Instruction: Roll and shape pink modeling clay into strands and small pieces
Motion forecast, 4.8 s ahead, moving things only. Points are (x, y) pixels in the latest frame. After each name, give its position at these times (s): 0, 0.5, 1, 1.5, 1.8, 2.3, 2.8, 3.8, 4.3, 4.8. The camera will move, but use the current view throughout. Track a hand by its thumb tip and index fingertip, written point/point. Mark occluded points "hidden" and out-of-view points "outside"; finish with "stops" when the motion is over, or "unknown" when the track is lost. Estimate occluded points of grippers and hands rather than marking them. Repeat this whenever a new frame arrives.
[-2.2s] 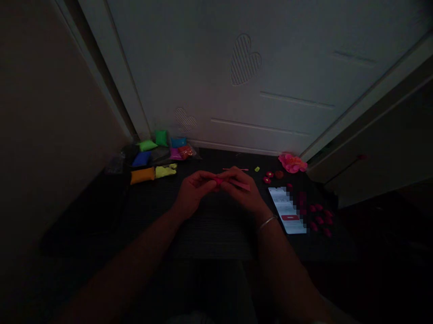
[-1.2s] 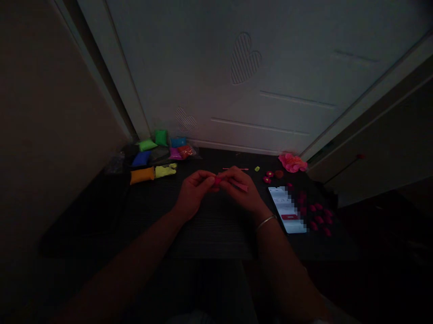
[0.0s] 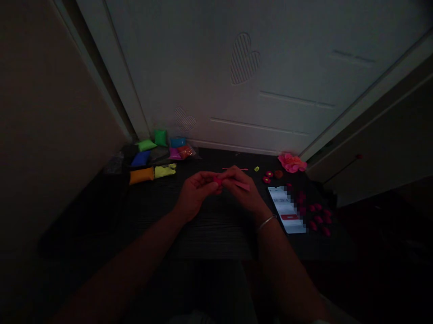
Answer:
left hand: (220, 185)/(218, 177) (220, 185)/(216, 173) (218, 182)/(212, 170) (219, 183)/(213, 172) (218, 183)/(212, 174) (219, 183)/(212, 177) (219, 184)/(211, 176) (215, 183)/(210, 177) (215, 183)/(211, 177) (219, 183)/(216, 175)
right hand: (223, 182)/(219, 181) (224, 182)/(219, 180) (225, 178)/(223, 176) (222, 179)/(221, 180) (225, 176)/(222, 174) (223, 181)/(217, 179) (220, 183)/(216, 176) (215, 185)/(213, 176) (215, 184)/(211, 178) (221, 179)/(217, 173)

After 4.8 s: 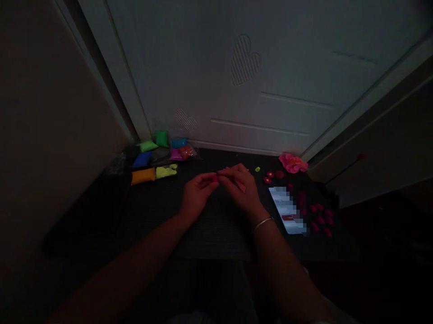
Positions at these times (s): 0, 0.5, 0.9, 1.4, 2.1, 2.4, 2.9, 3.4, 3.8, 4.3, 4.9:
flat pink sculpting knife: (237, 183) (234, 185) (234, 185) (223, 182) stops
right hand: (222, 180)/(218, 174) (218, 183)/(215, 177) (219, 183)/(216, 179) (230, 178)/(222, 176) (227, 175)/(223, 166) (221, 178)/(220, 174) (221, 178)/(220, 179) (224, 174)/(222, 175) (222, 176)/(221, 178) (223, 176)/(221, 175) (221, 177)/(219, 179)

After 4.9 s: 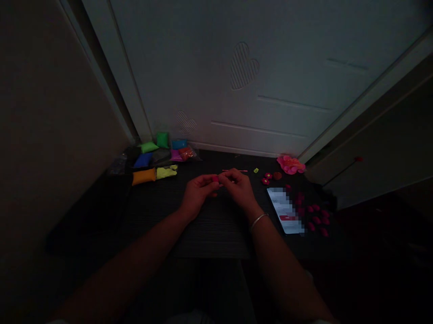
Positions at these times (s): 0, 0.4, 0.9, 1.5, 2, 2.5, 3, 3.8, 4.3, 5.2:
thin pink sculpting stick: (235, 170) (235, 170) (235, 170) (235, 170) (235, 170) (234, 168) (252, 167) (240, 186) stops
left hand: (220, 183)/(218, 177) (218, 182)/(216, 176) (214, 178)/(214, 176) (214, 178)/(214, 176) (211, 176)/(210, 175) (213, 179)/(211, 173) (215, 180)/(213, 173) (217, 182)/(216, 174) stops
right hand: (220, 177)/(218, 180) (220, 177)/(218, 175) (216, 180)/(216, 180) (216, 180)/(215, 180) (239, 167)/(236, 166) (241, 169)/(239, 170) (238, 175)/(238, 172) (228, 185)/(227, 184) stops

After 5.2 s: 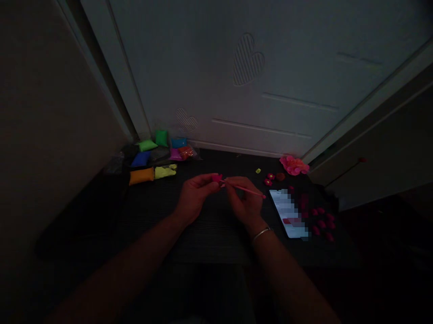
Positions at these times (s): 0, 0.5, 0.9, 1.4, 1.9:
thin pink sculpting stick: (243, 189) (242, 196) stops

